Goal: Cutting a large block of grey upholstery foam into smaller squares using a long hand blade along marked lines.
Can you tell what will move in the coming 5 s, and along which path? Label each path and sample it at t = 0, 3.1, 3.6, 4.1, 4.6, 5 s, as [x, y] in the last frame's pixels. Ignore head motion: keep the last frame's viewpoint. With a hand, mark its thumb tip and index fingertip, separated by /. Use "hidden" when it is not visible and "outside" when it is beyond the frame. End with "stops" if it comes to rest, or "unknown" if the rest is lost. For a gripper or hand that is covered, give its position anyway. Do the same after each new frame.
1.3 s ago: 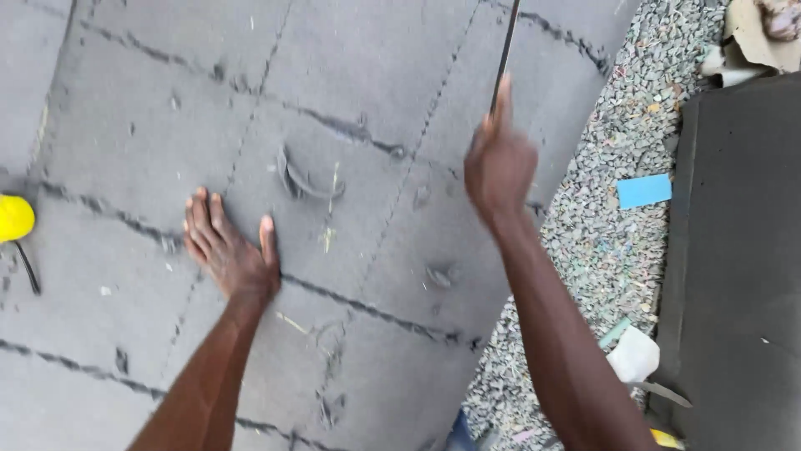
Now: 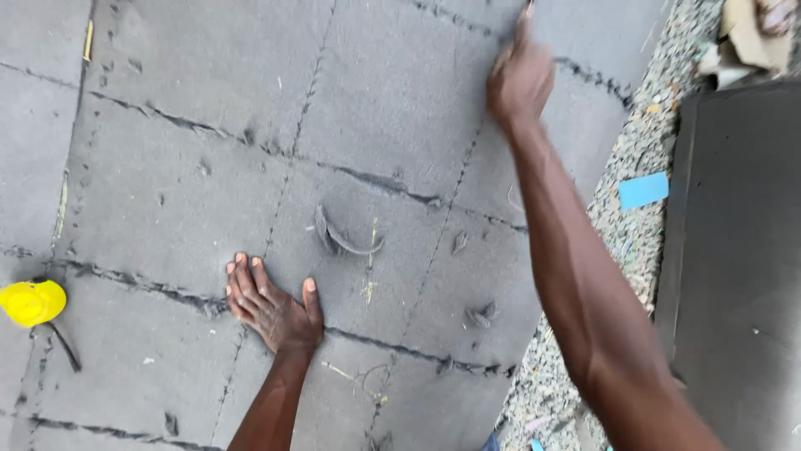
left hand: [310, 276]/[258, 256] [168, 409]/[133, 378] [162, 425]/[133, 380] [167, 423]/[139, 381] [179, 407]/[146, 374] [181, 405]/[149, 373]
right hand: [523, 44]/[528, 11] [420, 341]/[437, 323] unknown

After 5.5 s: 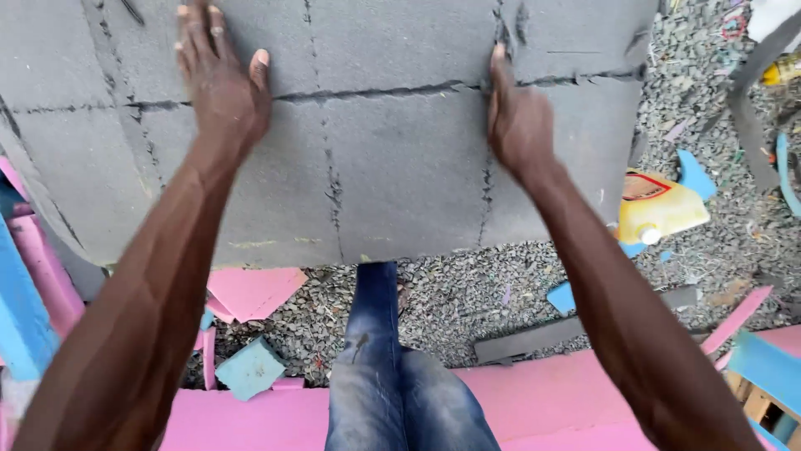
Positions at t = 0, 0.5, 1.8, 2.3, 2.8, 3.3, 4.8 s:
long thin hand blade with orange tip: [499, 25] [498, 126] [486, 255] [492, 325] [460, 292] [432, 142] hidden
left hand: [262, 43]/[209, 7] [403, 209]/[397, 131] unknown
right hand: [498, 78]/[493, 48] [500, 163]/[496, 134] [480, 293]/[491, 272] [498, 403]/[506, 379] [465, 358]/[467, 332] [441, 247]/[445, 197] outside

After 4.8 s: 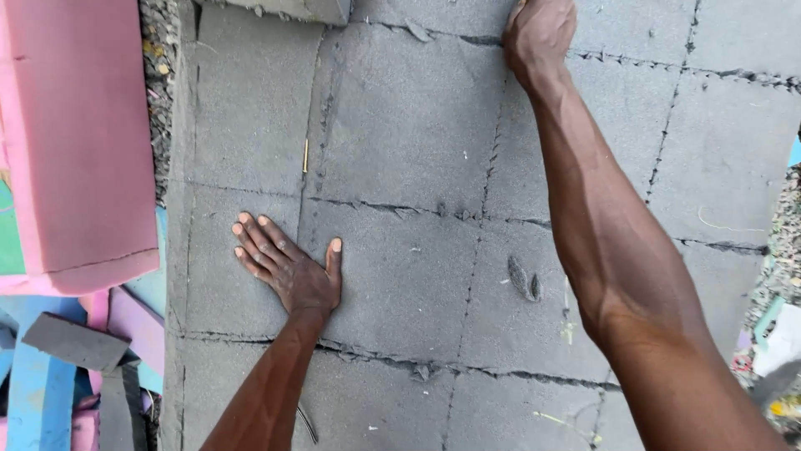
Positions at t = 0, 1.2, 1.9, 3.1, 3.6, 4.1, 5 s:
long thin hand blade with orange tip: hidden hidden hidden hidden hidden [442, 439] outside
left hand: [336, 235]/[256, 220] [337, 237]/[259, 223] [336, 251]/[258, 237] [395, 427]/[376, 388] [398, 433]/[377, 394] [386, 430]/[373, 427] outside
right hand: [545, 4]/[542, 16] [509, 114]/[508, 125] [487, 214]/[480, 190] [464, 336]/[454, 314] [456, 397]/[444, 375] outside/[439, 438] outside

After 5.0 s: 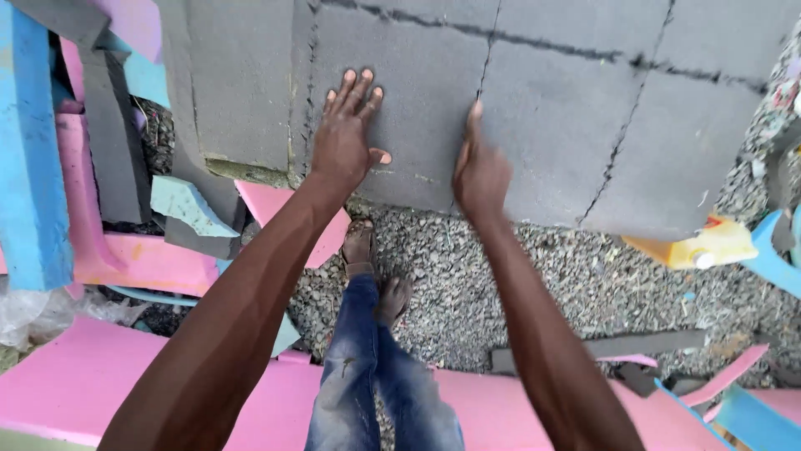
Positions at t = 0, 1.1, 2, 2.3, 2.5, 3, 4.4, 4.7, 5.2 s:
long thin hand blade with orange tip: [483, 75] [461, 180] outside outside outside outside outside outside outside
left hand: [391, 159]/[379, 88] [394, 153]/[384, 90] outside/[361, 428] outside outside outside outside unknown
right hand: [469, 134]/[481, 101] [447, 226]/[455, 200] outside outside outside outside outside outside outside

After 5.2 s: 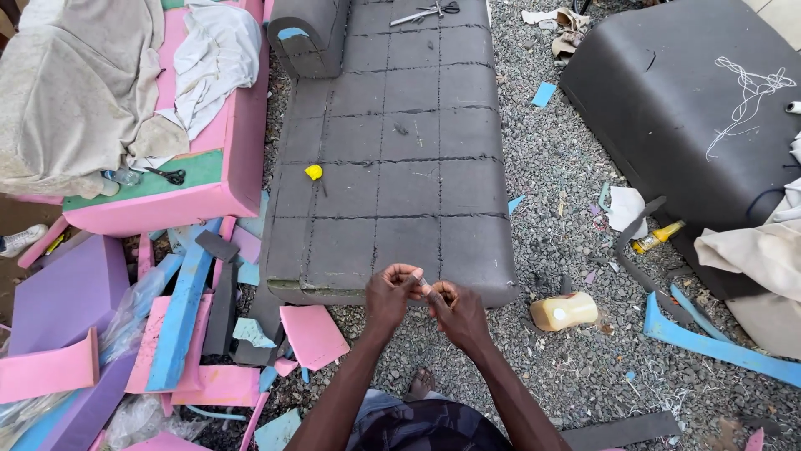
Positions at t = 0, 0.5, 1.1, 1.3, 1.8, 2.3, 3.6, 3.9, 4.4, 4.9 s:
long thin hand blade with orange tip: [425, 289] [412, 294] [411, 288] [402, 288] [400, 262] [410, 259] [393, 266] [393, 272] [404, 275] [431, 268]
left hand: [421, 274]/[419, 275] [414, 283]/[407, 285] [414, 282]/[408, 285] [373, 262]/[372, 262] [415, 280]/[407, 280] [427, 280]/[421, 288] [396, 266]/[397, 265] [379, 259]/[375, 259] [389, 263]/[392, 274] [395, 285]/[396, 281]
right hand: [427, 288]/[428, 311] [422, 300]/[418, 319] [421, 299]/[421, 320] [431, 316]/[434, 333] [428, 308]/[420, 320] [434, 303]/[431, 320] [417, 298]/[417, 308] [421, 295]/[425, 318] [423, 286]/[426, 309] [422, 300]/[422, 300]

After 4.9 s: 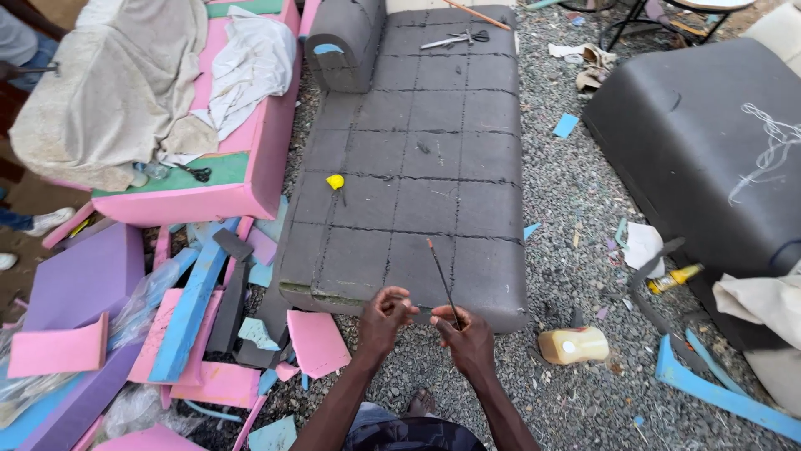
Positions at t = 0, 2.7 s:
left hand: [407, 300]/[409, 296] [232, 448]/[231, 442]

